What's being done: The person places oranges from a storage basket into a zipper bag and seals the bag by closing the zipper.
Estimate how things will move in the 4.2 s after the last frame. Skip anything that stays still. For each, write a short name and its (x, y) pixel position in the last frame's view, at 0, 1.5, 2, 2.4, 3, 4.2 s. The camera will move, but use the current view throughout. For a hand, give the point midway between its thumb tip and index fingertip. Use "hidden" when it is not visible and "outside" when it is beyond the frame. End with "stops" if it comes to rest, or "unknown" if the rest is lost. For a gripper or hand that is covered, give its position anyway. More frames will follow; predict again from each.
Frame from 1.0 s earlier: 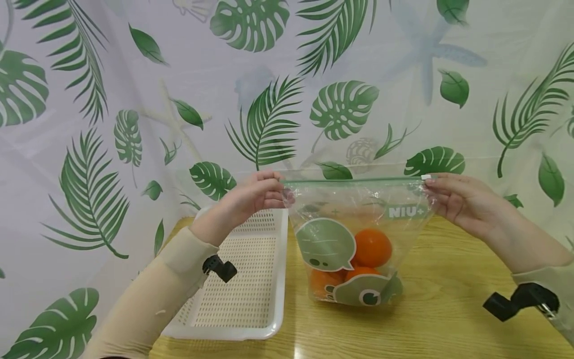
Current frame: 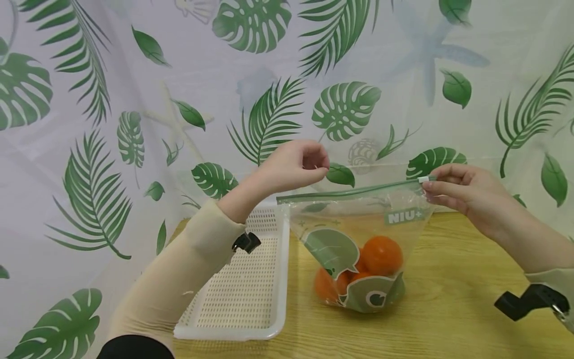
left hand: (331, 173) (409, 180) (414, 181) (414, 179) (414, 180) (407, 181)

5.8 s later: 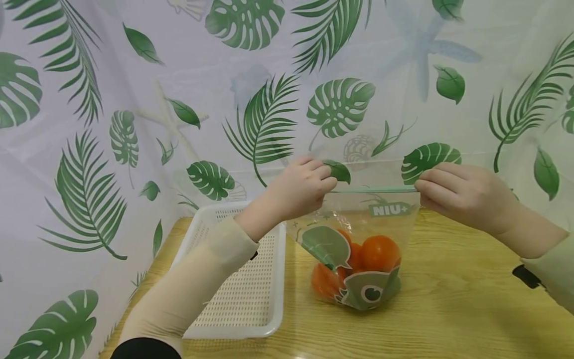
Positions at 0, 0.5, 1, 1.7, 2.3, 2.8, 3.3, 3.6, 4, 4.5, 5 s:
clear zipper bag of oranges with green cartoon print: (356, 247) (357, 246) (355, 247) (355, 247) (356, 247) (358, 246) (360, 248) (360, 247) (362, 250) (367, 266) (362, 258)
left hand: (328, 186) (310, 186) (288, 188) (288, 196) (301, 212) (318, 232) (328, 231) (322, 236) (321, 232) (326, 244) (321, 239)
right hand: (417, 187) (417, 184) (421, 184) (424, 185) (420, 187) (412, 212) (404, 227) (399, 239) (404, 238) (406, 243) (401, 238)

